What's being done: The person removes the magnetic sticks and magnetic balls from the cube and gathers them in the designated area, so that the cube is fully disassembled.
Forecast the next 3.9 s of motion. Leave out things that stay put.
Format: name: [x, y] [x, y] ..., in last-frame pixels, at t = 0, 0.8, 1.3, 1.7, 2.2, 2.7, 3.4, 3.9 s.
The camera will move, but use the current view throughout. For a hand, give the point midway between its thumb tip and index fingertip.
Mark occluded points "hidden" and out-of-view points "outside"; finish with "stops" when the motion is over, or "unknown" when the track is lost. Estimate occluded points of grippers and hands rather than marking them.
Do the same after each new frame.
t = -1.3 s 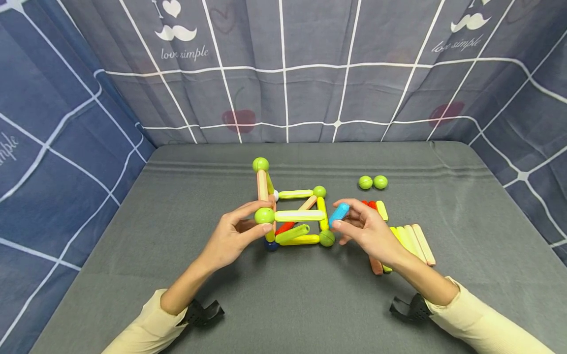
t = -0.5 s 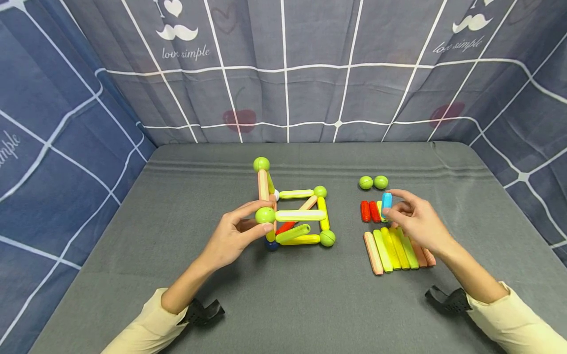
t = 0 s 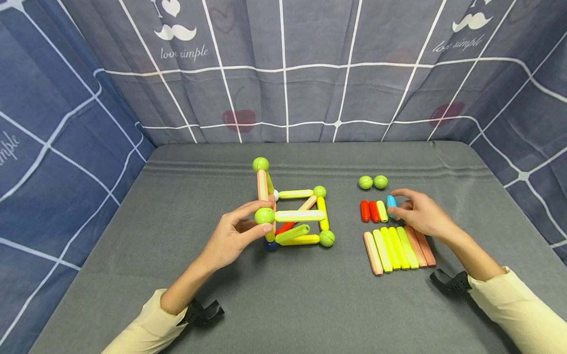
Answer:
long light green magnetic stick: [299, 215] [299, 215] [299, 215] [299, 215] [299, 215] [301, 218] [308, 211] [322, 212]
right hand: [390, 204] [387, 207] [387, 208] [380, 204] [325, 215] [301, 225] [307, 216] [322, 218]

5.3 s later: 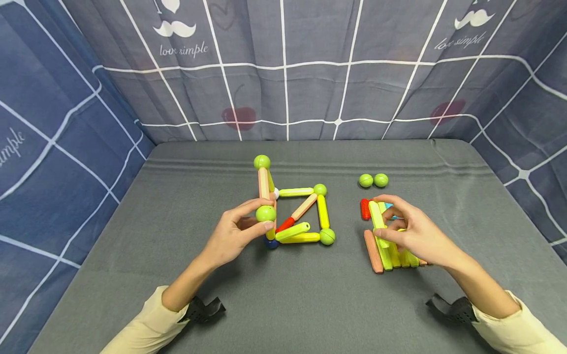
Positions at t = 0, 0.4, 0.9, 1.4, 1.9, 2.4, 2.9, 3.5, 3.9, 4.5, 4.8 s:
long light green magnetic stick: [378, 224] [415, 229] [433, 239] stops
long light green magnetic stick: [292, 231] [292, 231] [292, 231] [292, 231] [292, 231] [292, 231] [292, 231] [302, 229] [330, 229] [385, 232] [422, 234]
right hand: [373, 219] [409, 222] [426, 230] [425, 231] [422, 226] [354, 226] [299, 233] [311, 230] [335, 221] [390, 216] [423, 220]

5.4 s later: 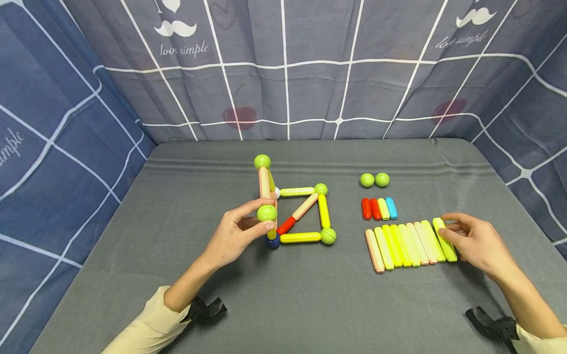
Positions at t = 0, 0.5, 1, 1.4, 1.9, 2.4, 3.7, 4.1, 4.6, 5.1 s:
green magnetic ball: [267, 213] [267, 213] [267, 213] [267, 213] [267, 213] [270, 213] [280, 228] [279, 228] [293, 231] [331, 227]
long yellow magnetic stick: [272, 232] [272, 232] [272, 232] [272, 232] [272, 232] [272, 232] [283, 242] [283, 242] [295, 246] [323, 241]
short red magnetic stick: hidden hidden hidden hidden hidden hidden hidden hidden [279, 226] [309, 231]
long peach magnetic stick: [264, 184] [264, 184] [264, 184] [264, 184] [264, 184] [264, 184] [265, 202] [264, 202] [270, 209] [294, 220]
left hand: [271, 218] [271, 218] [272, 218] [272, 217] [274, 217] [274, 217] [260, 197] [256, 194] [248, 191] [259, 213]
right hand: [443, 224] [441, 225] [441, 219] [392, 225] [329, 240] [326, 239] [328, 224] [328, 223] [329, 216] [322, 200]

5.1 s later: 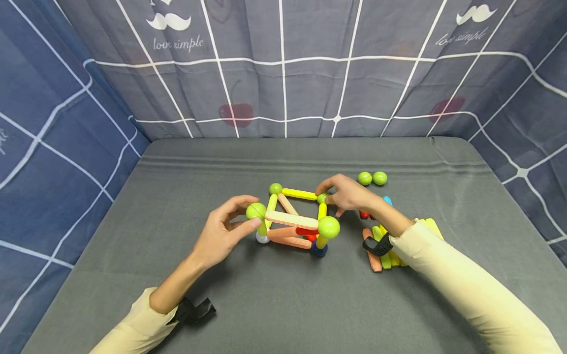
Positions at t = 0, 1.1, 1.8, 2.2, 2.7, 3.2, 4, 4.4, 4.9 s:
green magnetic ball: [329, 227] [335, 225] [335, 224] [347, 213] [357, 209] [390, 178] [395, 177] stops
left hand: [256, 213] [263, 228] stops
right hand: [320, 199] [320, 233] [323, 223] [335, 214] [349, 209] [384, 176] [394, 174] [392, 176] [395, 170]

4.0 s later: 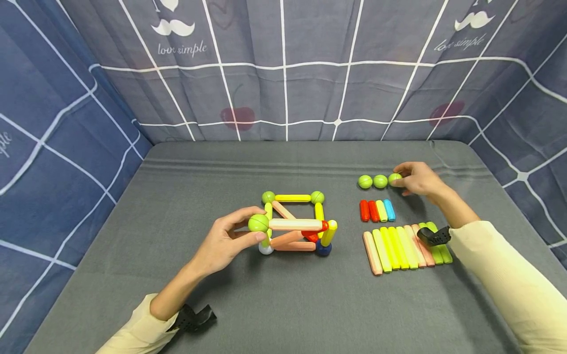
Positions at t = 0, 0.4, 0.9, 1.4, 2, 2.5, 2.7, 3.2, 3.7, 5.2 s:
long yellow magnetic stick: [329, 233] [329, 233] [329, 233] [329, 233] [330, 228] [337, 224] [348, 225] [393, 225] [448, 228] [448, 241]
right hand: [394, 177] [392, 178] [395, 173] [332, 235] [319, 241] [325, 232] [336, 225] [387, 217] [444, 217] [419, 221]

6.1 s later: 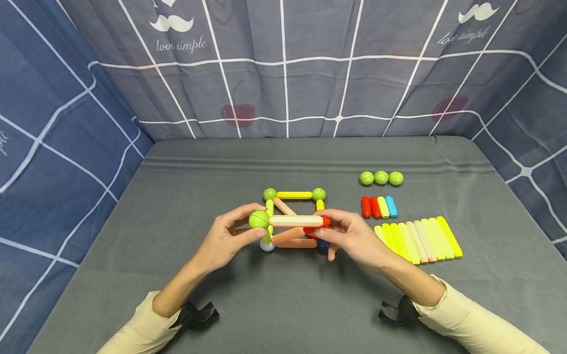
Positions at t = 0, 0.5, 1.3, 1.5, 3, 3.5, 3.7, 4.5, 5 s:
short red magnetic stick: [317, 227] [321, 226] [369, 209] [379, 205] [397, 202] stops
long peach magnetic stick: [296, 220] [296, 220] [296, 220] [296, 220] [296, 220] [296, 220] [295, 217] [312, 198] [357, 205]
right hand: [309, 227] [314, 229] [369, 206] [378, 203] [398, 195] [334, 217] [311, 220] [319, 206] [362, 210]

